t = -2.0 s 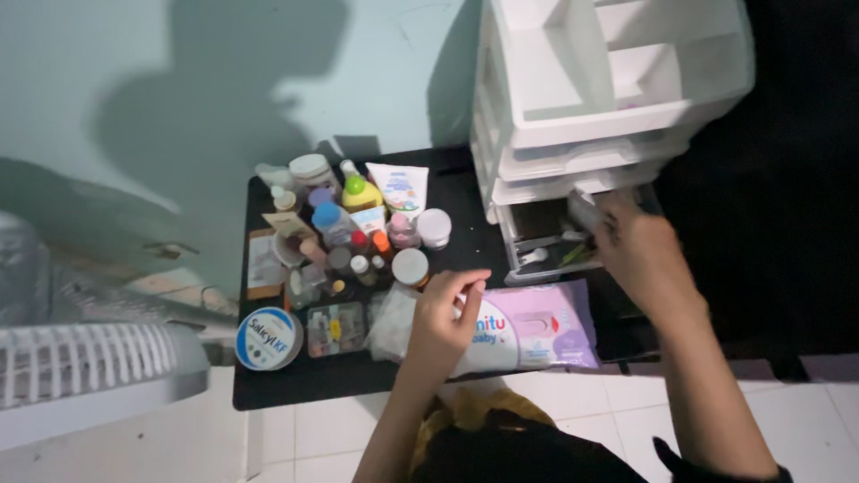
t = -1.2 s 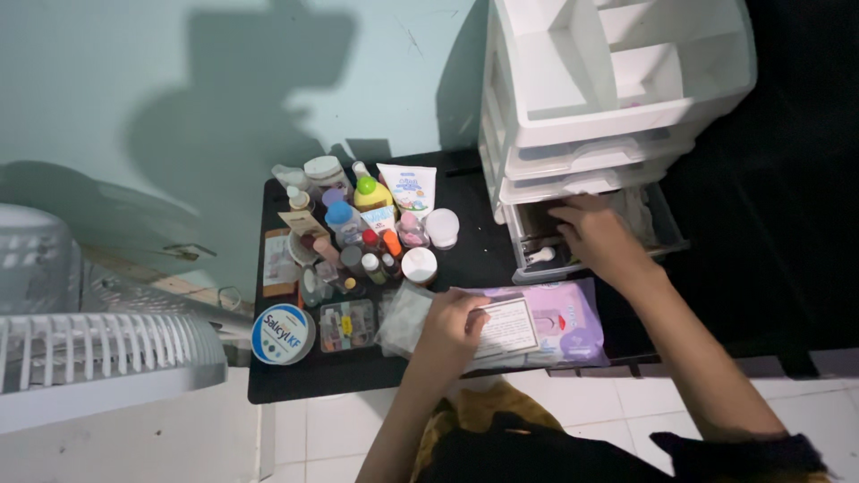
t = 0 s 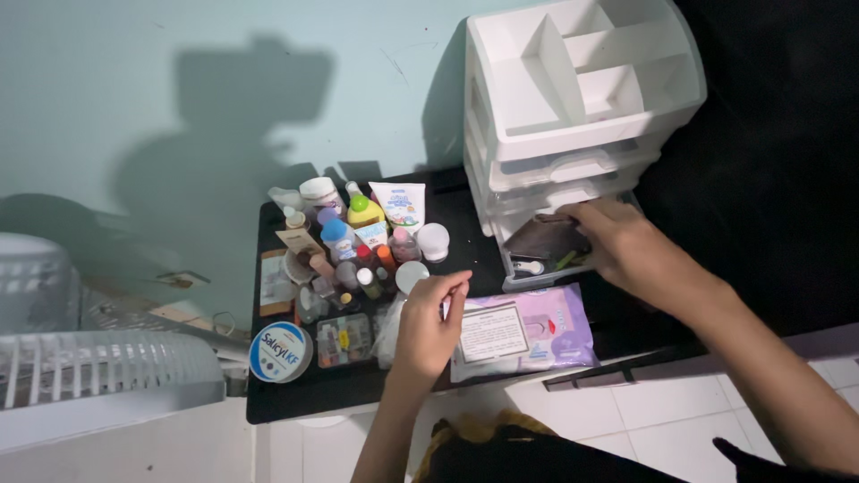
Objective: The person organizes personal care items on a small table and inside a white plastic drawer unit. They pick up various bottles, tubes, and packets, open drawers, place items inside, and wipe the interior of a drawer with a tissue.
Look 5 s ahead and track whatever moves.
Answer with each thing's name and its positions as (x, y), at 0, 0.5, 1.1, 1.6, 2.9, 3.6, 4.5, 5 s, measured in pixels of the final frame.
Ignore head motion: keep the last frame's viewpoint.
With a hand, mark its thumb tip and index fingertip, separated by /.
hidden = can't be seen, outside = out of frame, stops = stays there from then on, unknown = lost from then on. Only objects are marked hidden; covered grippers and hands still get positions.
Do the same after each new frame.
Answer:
flat dark brown case: (545, 239) (498, 338) (499, 338) (507, 330) stops
flat translucent strip: hidden (535, 256) (523, 253) (507, 235) (463, 264) stops
crumpled white tissue: (609, 225) (609, 225) (609, 225) (609, 225) (609, 225) (609, 225) (603, 212) (615, 208)
left hand: (465, 288)/(466, 273) (473, 329)/(469, 301) (468, 331)/(461, 309) (444, 314)/(439, 298) (466, 298)/(462, 287) (428, 296)/(425, 286) (469, 276)/(467, 265) (541, 264)/(539, 240)
right hand: (597, 251)/(569, 214) (505, 308)/(489, 301) (520, 264)/(521, 253) (501, 255)/(500, 233) (531, 275)/(531, 266) (446, 282)/(458, 277) (607, 224)/(611, 227) (630, 216)/(627, 215)

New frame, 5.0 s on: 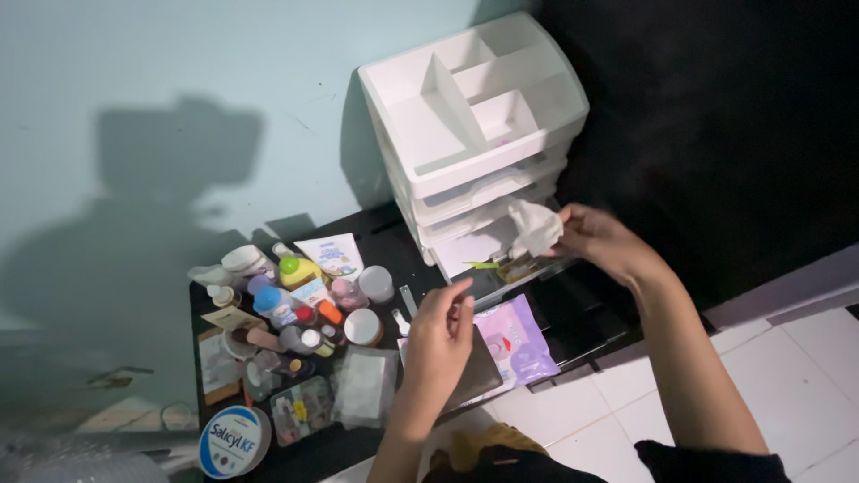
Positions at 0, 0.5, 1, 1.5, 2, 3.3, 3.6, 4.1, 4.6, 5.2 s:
crumpled white tissue: (533, 228) (544, 270) (593, 282) (583, 298) (564, 287) stops
yellow honeycomb-print sachet: (523, 267) (523, 267) (523, 267) (523, 267) (511, 276) (448, 383) (445, 368) stops
lime green eyebrow razor: (485, 266) (485, 266) (485, 266) (485, 266) (485, 266) (485, 266) (485, 266) (484, 266) (483, 267) (512, 302)
small clear plastic cap: hidden hidden hidden hidden hidden hidden (510, 260) (442, 306) (450, 308) (492, 311)
left hand: (474, 298)/(468, 275) (527, 287)/(526, 265) (563, 295)/(556, 277) (519, 283)/(520, 270) (471, 282)/(471, 272) (447, 369)/(441, 348) (438, 347)/(430, 332) (423, 305)/(445, 291) (436, 306)/(450, 290) (502, 302)/(508, 289)
right hand: (551, 230)/(549, 229) (553, 263)/(540, 268) (588, 275)/(589, 267) (578, 283)/(585, 284) (520, 263)/(523, 234) (517, 255)/(513, 246) (500, 267)/(502, 257) (464, 292)/(465, 284) (481, 269)/(486, 263) (516, 317)/(509, 304)

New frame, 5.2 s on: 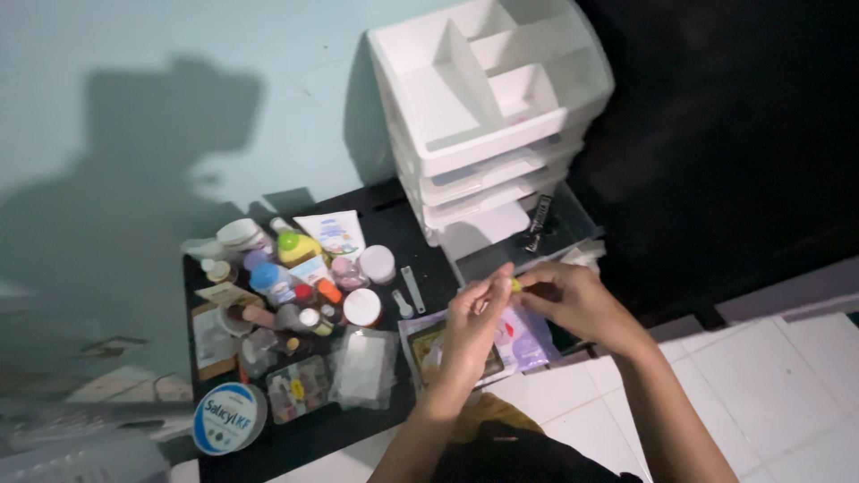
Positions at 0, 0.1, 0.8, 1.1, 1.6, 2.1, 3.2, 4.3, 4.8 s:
lime green eyebrow razor: (515, 284) (536, 287) (566, 309) (555, 312) stops
small clear plastic cap: (494, 293) (517, 290) hidden hidden hidden hidden hidden hidden hidden
black lettered wrist strap: (538, 223) (538, 223) (538, 223) (538, 223) (524, 239) (515, 217) (509, 330) (501, 327) (501, 327)
left hand: (504, 284)/(510, 271) (525, 288)/(531, 276) (521, 283)/(520, 268) (501, 284)/(507, 265) (465, 273)/(476, 259) (472, 266)/(474, 249) (470, 294)/(465, 279) (456, 278)/(455, 263) (460, 251)/(470, 238)
right hand: (519, 300)/(512, 287) (537, 301)/(534, 294) (584, 305)/(569, 291) (569, 256)/(559, 251) (532, 237)/(522, 226) (522, 237)/(523, 223) (497, 324)/(517, 331) (517, 241)/(506, 220) (530, 227)/(513, 213)

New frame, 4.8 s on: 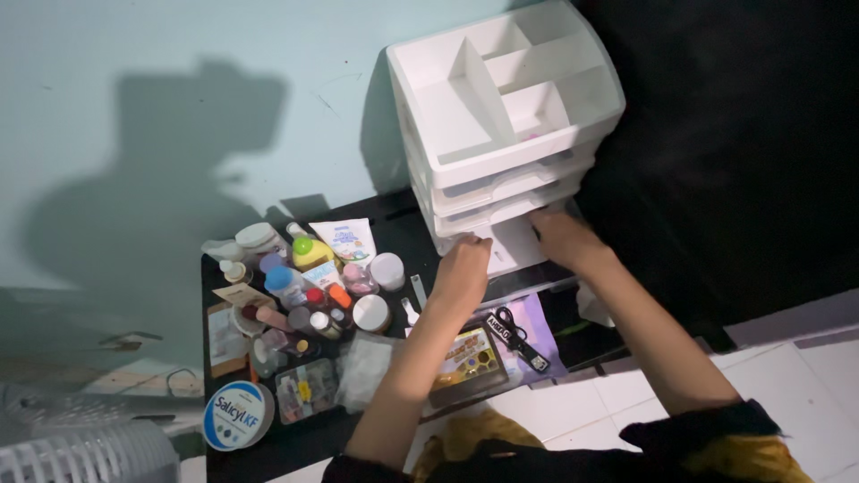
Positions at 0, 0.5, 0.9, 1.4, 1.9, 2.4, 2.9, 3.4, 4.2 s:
left hand: (477, 261)/(487, 248) (485, 271)/(492, 268) (497, 281)/(491, 275) (484, 292)/(483, 282) (485, 283)/(480, 281) (482, 271)/(489, 268) (488, 258)/(484, 259) (486, 269)/(489, 266) (477, 262)/(483, 260)
right hand: (548, 240)/(532, 225) (553, 238)/(551, 240) (545, 251)/(550, 250) (550, 260)/(554, 257) (567, 278)/(571, 275) (561, 246)/(564, 243) (568, 251)/(570, 250) (563, 247)/(561, 245) (557, 252)/(562, 248)

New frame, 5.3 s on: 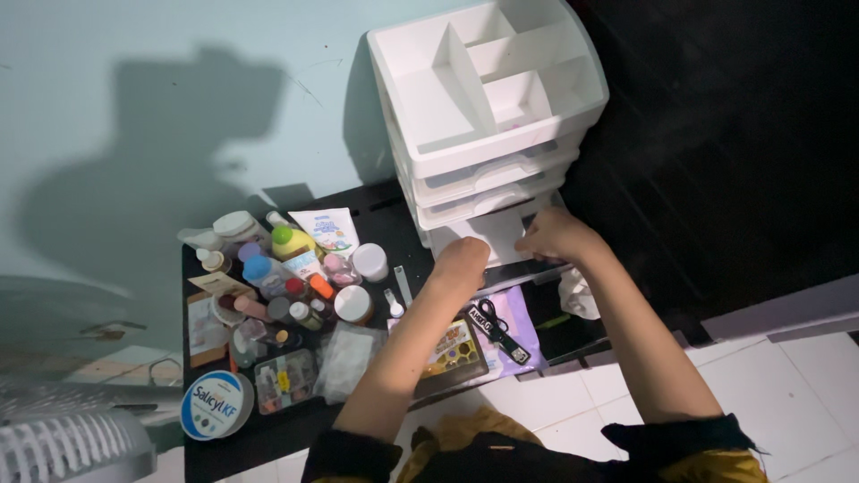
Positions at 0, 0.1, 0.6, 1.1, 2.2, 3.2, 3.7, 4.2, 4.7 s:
small hairpins: hidden (516, 249) (500, 248) (486, 255) hidden hidden hidden hidden hidden
left hand: (478, 278)/(476, 267) (481, 277)/(476, 265) (497, 255)/(500, 256) (485, 254)/(487, 255) (417, 270)/(418, 263) (441, 253)/(437, 257) (443, 262)/(442, 254) (442, 261)/(439, 254) (423, 257)/(438, 251)
right hand: (520, 250)/(535, 257) (517, 251)/(533, 258) (502, 249)/(517, 259) (491, 249)/(497, 257) (448, 265)/(448, 266) (455, 289)/(454, 268) (472, 261)/(466, 260) (461, 301)/(459, 294) (444, 266)/(444, 261)

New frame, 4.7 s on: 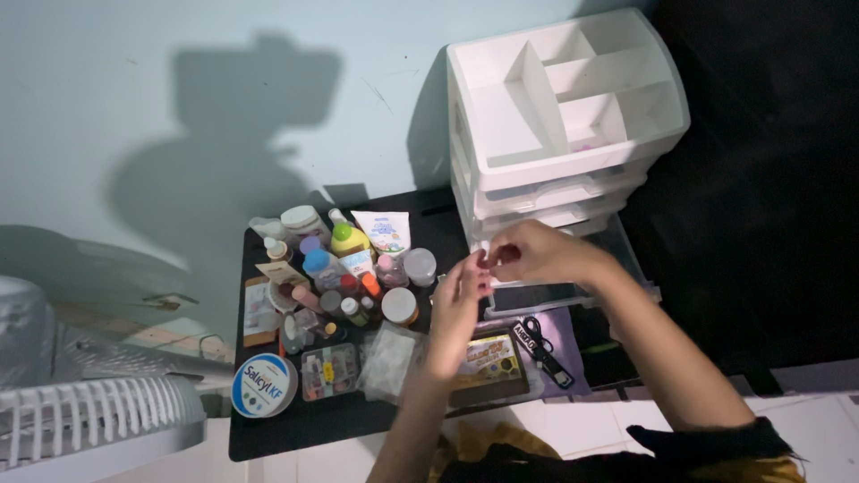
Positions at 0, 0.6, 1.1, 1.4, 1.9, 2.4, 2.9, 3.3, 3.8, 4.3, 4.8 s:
tiny red bead: (485, 264) (462, 284) (454, 283) hidden hidden hidden hidden hidden hidden hidden hidden
white paper sheets: (532, 259) (532, 259) (527, 259) (528, 262) (528, 267) (530, 267) (534, 267) (533, 272) (522, 292) (522, 292) (527, 283)
left hand: (473, 266)/(487, 261) (455, 274)/(473, 267) (448, 279)/(461, 260) (445, 274)/(459, 261) (446, 275)/(458, 261) (463, 292)/(470, 285) (471, 312)/(472, 298) (463, 304)/(466, 296) (486, 279)/(486, 258) (455, 294)/(459, 298) (459, 288)/(461, 295)
right hand: (494, 277)/(494, 272) (553, 260)/(544, 249) (557, 243)/(562, 237) (556, 250)/(558, 238) (552, 242)/(552, 232) (556, 237)/(559, 230) (557, 241)/(563, 245) (562, 238)/(567, 244) (497, 268)/(499, 266) (527, 272)/(526, 255) (532, 301)/(528, 252)

